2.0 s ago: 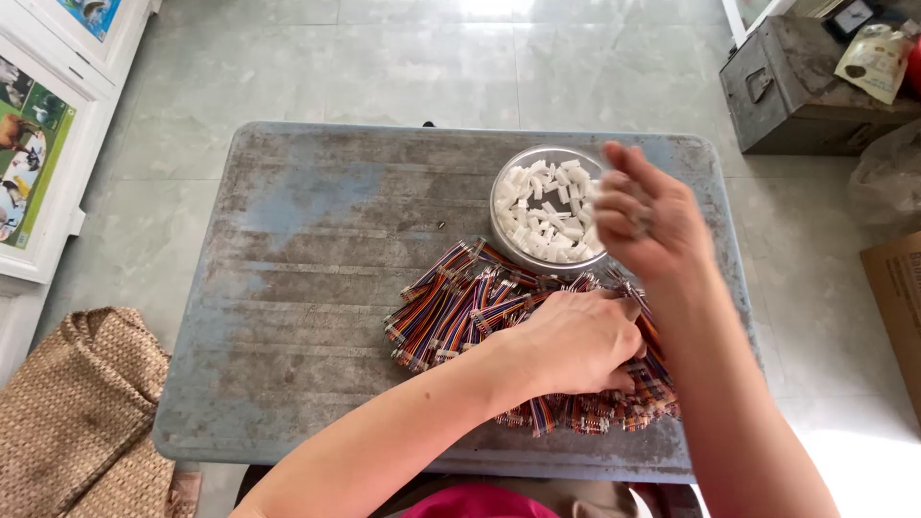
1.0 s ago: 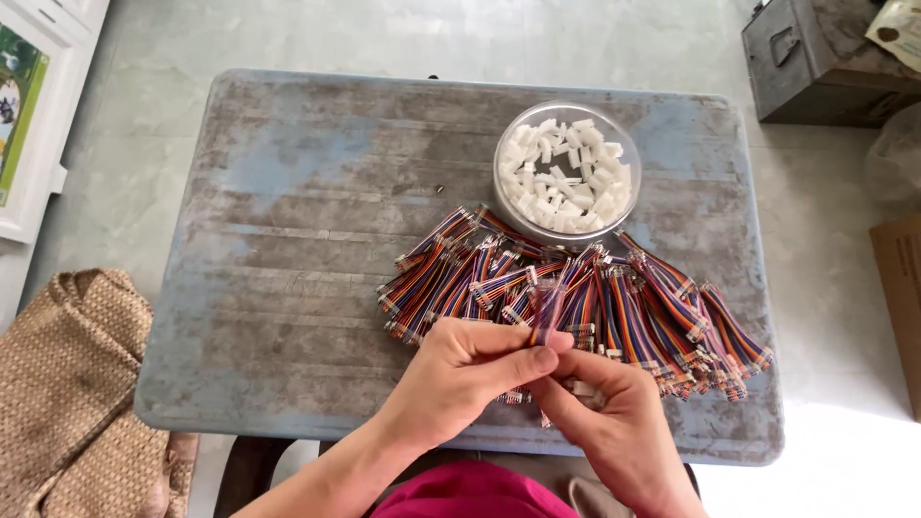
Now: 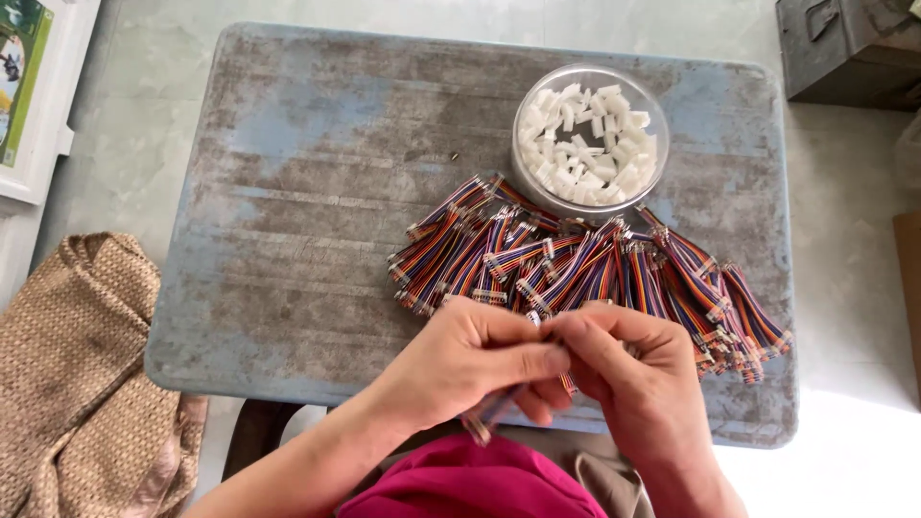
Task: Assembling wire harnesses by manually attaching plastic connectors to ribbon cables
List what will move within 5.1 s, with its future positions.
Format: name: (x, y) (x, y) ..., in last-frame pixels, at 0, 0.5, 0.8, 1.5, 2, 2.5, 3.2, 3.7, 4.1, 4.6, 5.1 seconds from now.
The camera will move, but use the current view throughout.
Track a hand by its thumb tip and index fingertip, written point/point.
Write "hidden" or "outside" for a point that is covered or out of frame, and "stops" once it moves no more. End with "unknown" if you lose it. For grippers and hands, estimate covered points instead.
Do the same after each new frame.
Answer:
multicolored ribbon cable: (507, 393) (489, 341) (515, 321) (522, 347) (513, 351) (459, 355) (504, 344) (502, 339) (508, 326) (497, 316) hidden
handful of white plastic connectors: (590, 353) (588, 350) (588, 348) (588, 370) hidden hidden (579, 342) (575, 341) (577, 338) (562, 335) (598, 328)
white plastic connector: hidden hidden (560, 301) (531, 334) (519, 340) (532, 344) (526, 339) (520, 335) (521, 322) (509, 314) hidden
left hand: (564, 359)/(570, 380) (526, 323)/(533, 336) (517, 338)/(524, 357) (522, 364)/(537, 374) (512, 368)/(517, 382) (503, 362)/(497, 381) (503, 359)/(488, 379) (504, 348)/(485, 366) (513, 343)/(468, 354) (488, 325)/(456, 350) (415, 244)/(409, 216)
right hand: (566, 320)/(544, 340) (581, 315)/(549, 290) (574, 314)/(526, 274) (551, 330)/(528, 333) (536, 354)/(514, 345) (542, 361)/(526, 346) (540, 357)/(524, 335) (538, 352)/(531, 338) (525, 343)/(522, 334) (502, 332)/(510, 330) (603, 264)/(579, 298)

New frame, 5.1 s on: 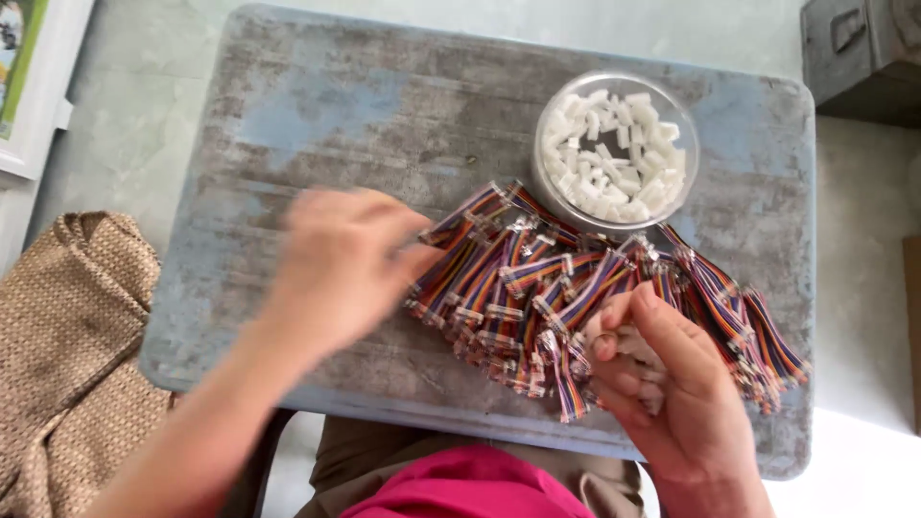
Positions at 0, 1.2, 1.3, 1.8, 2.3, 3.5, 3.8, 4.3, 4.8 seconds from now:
multicolored ribbon cable: hidden (582, 253) (611, 269) (596, 289) (537, 325) (491, 403) (520, 316) (528, 363) (512, 371)
handful of white plastic connectors: (630, 360) hidden hidden hidden (577, 395) (608, 358) (584, 362) (574, 376) (589, 371)
white plastic connector: hidden hidden hidden hidden hidden hidden hidden (524, 327) (544, 353)
left hand: (436, 256)/(431, 226) (568, 267)/(545, 277) (571, 306)/(572, 300) (546, 342)/(546, 282) (558, 351)/(503, 386) (550, 366)/(562, 386) (522, 326)/(507, 363) (523, 371)/(528, 393) (506, 375)/(507, 392)
right hand: (639, 292)/(611, 326) (583, 323)/(548, 307) (571, 321)/(537, 300) (554, 355)/(517, 317) (518, 388)/(491, 390) (555, 341)/(539, 329) (579, 292)/(525, 279) (544, 346)/(531, 329) (560, 364)/(539, 333)

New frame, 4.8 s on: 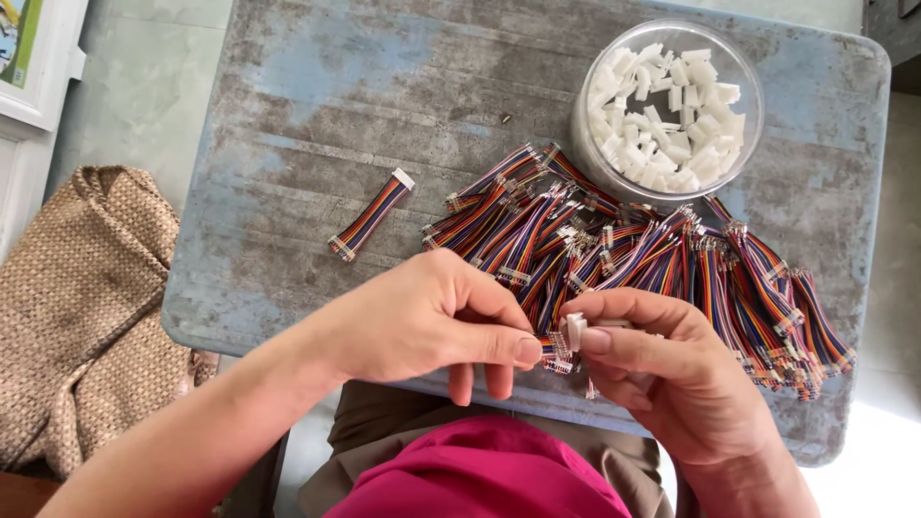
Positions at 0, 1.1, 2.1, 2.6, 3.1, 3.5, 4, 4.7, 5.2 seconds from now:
multicolored ribbon cable: (544, 350) (542, 346) (533, 329) (549, 327) (539, 337) (534, 331) (534, 319) (434, 215) (368, 218)
handful of white plastic connectors: (622, 353) (632, 342) (603, 344) (615, 337) (611, 341) (606, 340) (600, 336) (648, 324) (619, 344)
white plastic connector: (574, 331) (566, 343) (546, 326) (562, 324) (556, 336) (552, 326) (549, 316) (458, 221) (413, 199)
left hand: (538, 354)/(536, 371) (539, 349)/(517, 372) (536, 348)/(490, 373) (546, 321)/(519, 347) (529, 333)/(514, 365) (528, 344)/(503, 375) (532, 341)/(496, 367) (445, 242)/(452, 243) (481, 262)/(458, 271)
right hand: (591, 344)/(569, 310) (576, 358)/(561, 328) (545, 342)/(541, 327) (560, 339)/(551, 322) (559, 350)/(547, 328) (552, 345)/(548, 321) (543, 333)/(540, 319) (579, 313)/(578, 273) (565, 318)/(527, 307)

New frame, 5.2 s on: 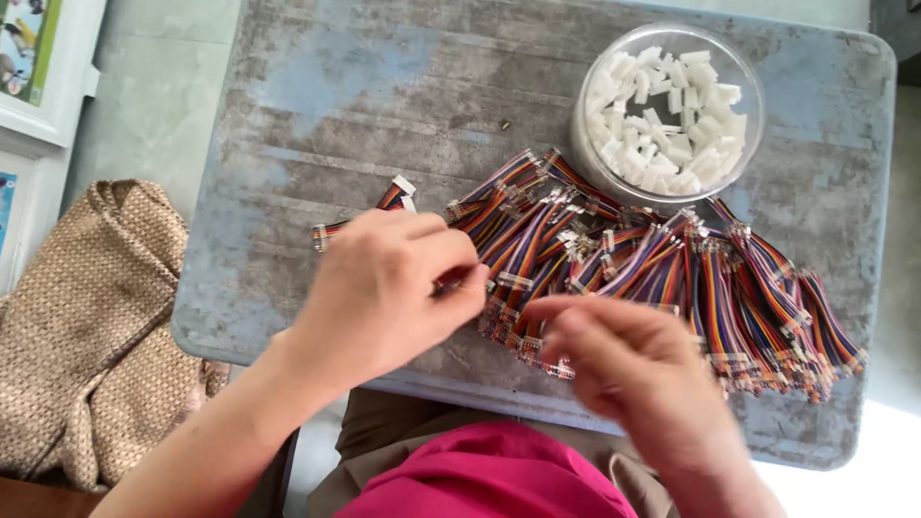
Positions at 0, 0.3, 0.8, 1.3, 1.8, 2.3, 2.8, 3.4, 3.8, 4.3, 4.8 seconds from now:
multicolored ribbon cable: hidden (456, 267) (520, 309) (526, 293) (522, 347) (516, 342) (550, 360) (541, 362) (534, 363) (530, 369) (535, 360)
handful of white plastic connectors: (617, 348) (602, 359) (577, 377) (588, 371) (596, 364) (606, 356) (612, 360) (633, 363) (638, 363) stops
white plastic connector: hidden hidden hidden hidden hidden hidden (581, 313) (563, 345) (561, 352) (567, 361) (562, 361)
left hand: (478, 269)/(456, 278) (470, 273)/(453, 284) (535, 358)/(563, 325) (559, 339)/(577, 322) (548, 338)/(576, 327) (551, 327)/(560, 341) (550, 376)/(557, 387) (534, 375)/(537, 390) (531, 375)/(525, 394) (534, 384)/(520, 399) (533, 371)/(510, 385)
right hand: (564, 322)/(526, 312) (541, 331)/(506, 317) (522, 367)/(509, 378) (537, 352)/(523, 350) (600, 332)/(571, 322) (602, 295)/(556, 271) (582, 327)/(551, 302) (574, 366)/(550, 347) (575, 362)/(551, 352) (577, 369)/(555, 350) (571, 371)/(556, 348)

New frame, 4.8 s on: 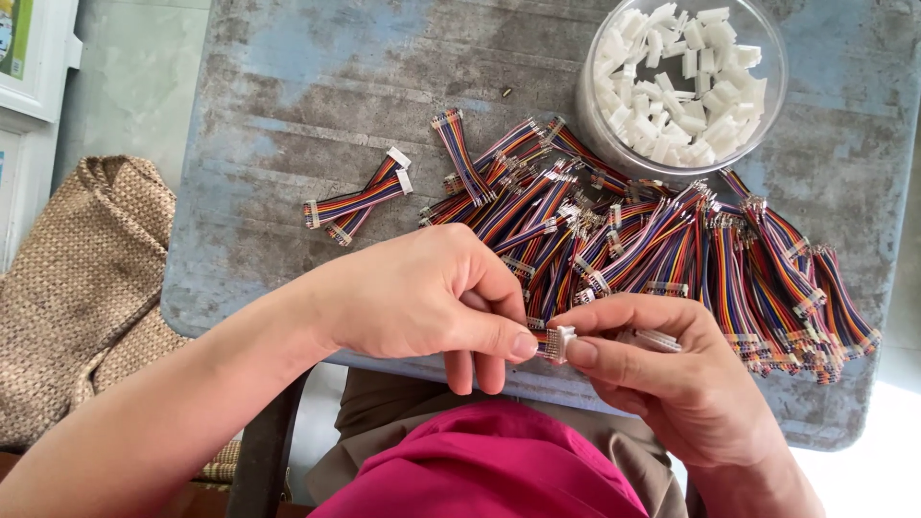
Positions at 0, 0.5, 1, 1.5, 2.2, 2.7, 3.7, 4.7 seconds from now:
multicolored ribbon cable: (535, 342) (527, 335) (525, 335) (525, 317) (516, 331) (510, 326) (325, 179) (325, 179)
multicolored ribbon cable: (462, 157) (462, 157) (462, 157) (462, 157) (462, 157) (462, 157) (462, 171) (540, 238)
handful of white plastic connectors: (648, 341) (634, 340) (610, 347) (600, 339) (602, 348) (591, 343) (612, 328) (605, 317)
white plastic connector: (564, 342) (550, 338) (542, 335) (539, 320) (530, 328) (522, 320) hidden (374, 188)
left hand: (533, 355)/(508, 370) (523, 350)/(508, 364) (528, 347)/(492, 364) (521, 328)/(473, 346) (510, 320)/(497, 344) (502, 316)/(496, 334) (434, 144)/(444, 146) (556, 288)/(578, 258)
right hand: (573, 353)/(558, 329) (554, 349)/(558, 333) (539, 351)/(537, 335) (528, 334)/(536, 323) (527, 343)/(534, 329) (520, 337)/(527, 324) (599, 271)/(560, 253) (546, 294)/(529, 308)

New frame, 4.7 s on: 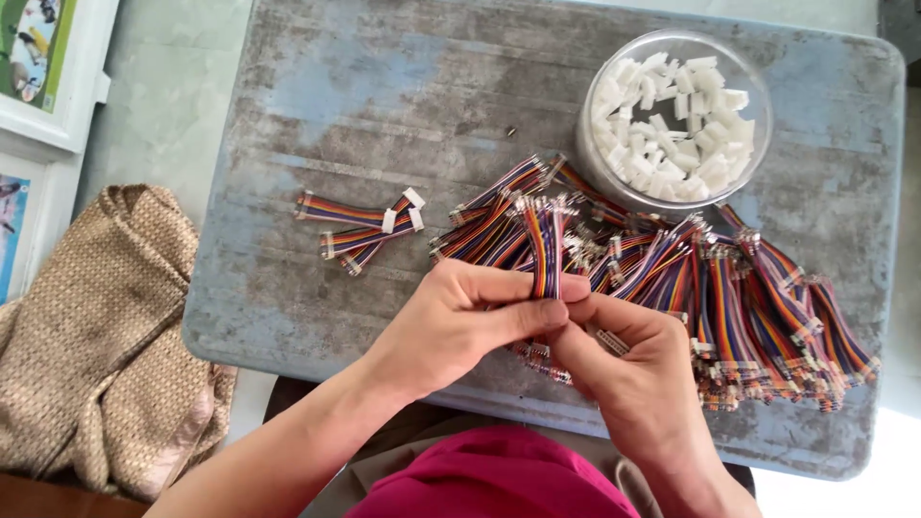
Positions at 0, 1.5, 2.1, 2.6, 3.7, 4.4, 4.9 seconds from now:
multicolored ribbon cable: (545, 266) (514, 340) (551, 364) (562, 384) (542, 369) (543, 366) (548, 340)
handful of white plastic connectors: (609, 341) (619, 339) (608, 358) (623, 362) (632, 365) (625, 362) (624, 356)
left hand: (561, 313)/(582, 285) (552, 316)/(562, 334) (546, 381)/(561, 394) (555, 398)/(573, 400) (544, 385)/(524, 412) (542, 383)/(515, 398) (549, 354)/(520, 378)
right hand: (552, 319)/(536, 332) (637, 304)/(571, 261) (570, 362)/(554, 338) (580, 387)/(550, 348) (577, 383)/(562, 354) (574, 377)/(561, 350) (567, 354)/(563, 338)

